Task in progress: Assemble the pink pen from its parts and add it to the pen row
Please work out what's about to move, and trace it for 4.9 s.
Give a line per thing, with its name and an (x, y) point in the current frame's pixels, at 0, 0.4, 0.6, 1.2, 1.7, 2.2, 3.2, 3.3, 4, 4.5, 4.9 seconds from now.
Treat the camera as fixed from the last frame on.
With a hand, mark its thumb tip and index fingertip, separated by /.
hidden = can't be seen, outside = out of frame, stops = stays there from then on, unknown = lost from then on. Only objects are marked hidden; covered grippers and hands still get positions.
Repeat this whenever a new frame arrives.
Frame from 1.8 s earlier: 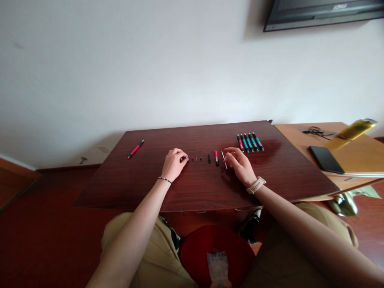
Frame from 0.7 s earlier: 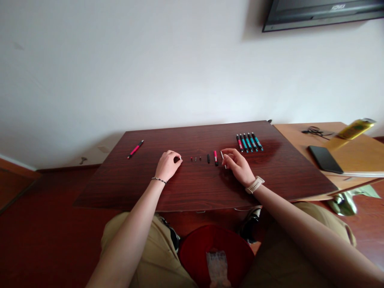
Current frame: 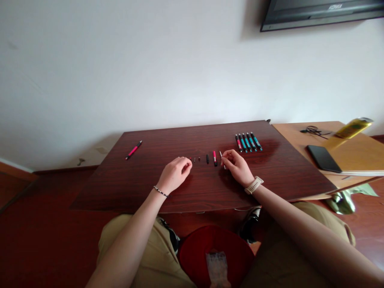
pink pen barrel: (215, 158) (215, 158) (215, 158) (215, 158) (212, 157) (203, 170) (208, 155) (208, 155) (207, 156) stops
small white pen part: (179, 158) (179, 158) (179, 158) (179, 158) (179, 158) (179, 158) (179, 158) (179, 158) (185, 159) (187, 159) (191, 160)
left hand: (189, 165)/(190, 168) (199, 174)/(200, 176) (199, 174)/(200, 176) (199, 174)/(200, 176) (199, 174)/(201, 176) (200, 166)/(201, 171) (178, 158)/(175, 152) (176, 160)/(174, 155) (184, 157)/(183, 158) (190, 163)/(188, 162) (192, 164)/(191, 164)
right hand: (222, 158)/(223, 158) (221, 160)/(223, 160) (221, 160)/(222, 161) (214, 171)/(212, 142) (211, 169)/(214, 140) (205, 185)/(205, 158) (218, 159)/(217, 158) (218, 158)/(217, 158) (217, 159)/(216, 159) stops

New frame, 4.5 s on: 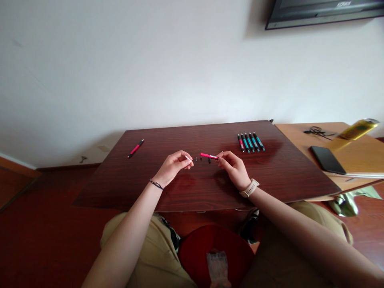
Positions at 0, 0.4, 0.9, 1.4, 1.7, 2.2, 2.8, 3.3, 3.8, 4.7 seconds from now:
pink pen barrel: (209, 156) (207, 158) (205, 161) (204, 162) (202, 162) (203, 163) (201, 162) (200, 162) (199, 161) (191, 165)
left hand: (192, 162)/(190, 161) (194, 163)/(193, 163) (195, 163)/(195, 164) (195, 166)/(196, 167) (195, 164)/(197, 165) (196, 165)/(197, 165) (195, 162)/(197, 160) (194, 161)/(196, 159) (194, 160)/(194, 158) (191, 157)/(187, 158)
right hand: (219, 159)/(218, 159) (218, 159)/(217, 159) (216, 162)/(215, 160) (215, 164)/(213, 162) (215, 164)/(213, 162) (214, 165)/(212, 163) (211, 169)/(209, 165) stops

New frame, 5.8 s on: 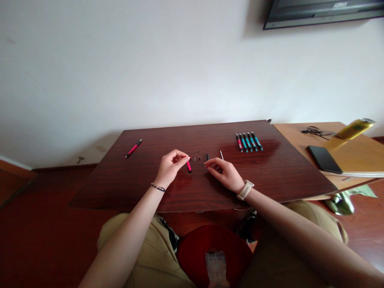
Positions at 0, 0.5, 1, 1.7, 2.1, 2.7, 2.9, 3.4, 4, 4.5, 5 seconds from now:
pink pen barrel: (189, 166) (189, 164) (188, 163) (189, 164) (197, 166) (205, 168) stops
white ink refill: (221, 155) (221, 155) (221, 155) (223, 161) (227, 165) (214, 152) (212, 151) (207, 155) (204, 161) stops
left hand: (190, 158)/(187, 159) (190, 159)/(189, 159) (191, 168)/(189, 167) (191, 172)/(190, 170) (198, 173)/(197, 173) (205, 175)/(203, 175) stops
right hand: (209, 169)/(205, 166) (209, 169)/(205, 166) (218, 161)/(215, 159) (231, 164)/(232, 166) (231, 170)/(233, 173) (211, 159)/(213, 160) (209, 158)/(211, 156) (205, 162)/(206, 161) (205, 162)/(204, 166) stops

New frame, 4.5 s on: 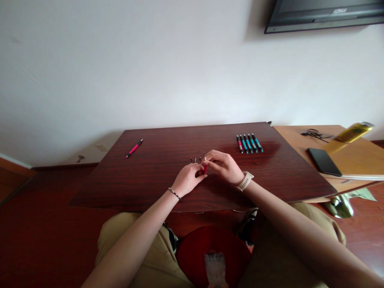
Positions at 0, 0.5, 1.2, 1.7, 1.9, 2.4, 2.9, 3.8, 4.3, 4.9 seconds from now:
small metal spring: (196, 160) (196, 160) (196, 160) (196, 160) (196, 160) (196, 160) (195, 158) hidden hidden (207, 152)
left hand: (206, 175)/(204, 176) (205, 176)/(204, 176) (205, 176)/(204, 175) (205, 176)/(203, 175) (201, 177)/(202, 174) (194, 163)/(197, 158) (194, 159)/(196, 157) (206, 177)/(208, 165) (206, 170)/(203, 158) (207, 167)/(205, 164)
right hand: (206, 162)/(205, 167) (205, 163)/(206, 166) (205, 168)/(204, 165) (202, 172)/(201, 166) (205, 170)/(204, 158) (217, 159)/(210, 151) (218, 157)/(211, 150) (210, 177)/(208, 173) (215, 160)/(214, 159) (210, 151)/(209, 151)

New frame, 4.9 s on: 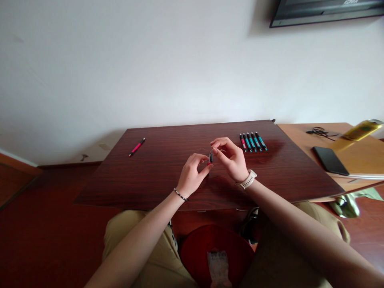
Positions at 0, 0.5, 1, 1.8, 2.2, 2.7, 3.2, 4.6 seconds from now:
black pen grip: (212, 158) (212, 158) (212, 158) (212, 158) (212, 158) (212, 158) (212, 158) (219, 147)
left hand: (210, 165)/(209, 162) (210, 166)/(209, 164) (211, 166)/(210, 165) (185, 156)/(188, 151) (191, 160)/(195, 156) (193, 161)/(197, 154) (200, 164)/(205, 159) (210, 167)/(210, 163)
right hand: (214, 150)/(213, 149) (213, 152)/(213, 151) (217, 150)/(212, 147) (219, 155)/(218, 144) (212, 163)/(212, 144) (210, 163)/(210, 146) (211, 163)/(209, 147) (221, 149)/(222, 142)

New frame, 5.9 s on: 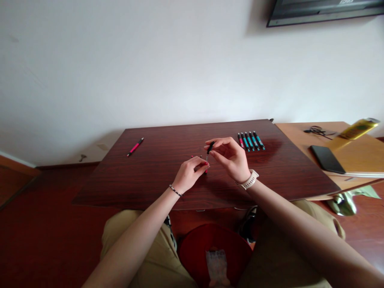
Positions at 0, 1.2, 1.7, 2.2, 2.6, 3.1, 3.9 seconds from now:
black pen grip: (210, 148) (209, 151) (208, 154) (206, 160) stops
right hand: (213, 154)/(216, 148) (212, 158)/(211, 153) (210, 159)/(211, 155) (208, 164)/(209, 161) (208, 163)/(211, 159) (208, 162)/(205, 160) (206, 165)/(207, 162)

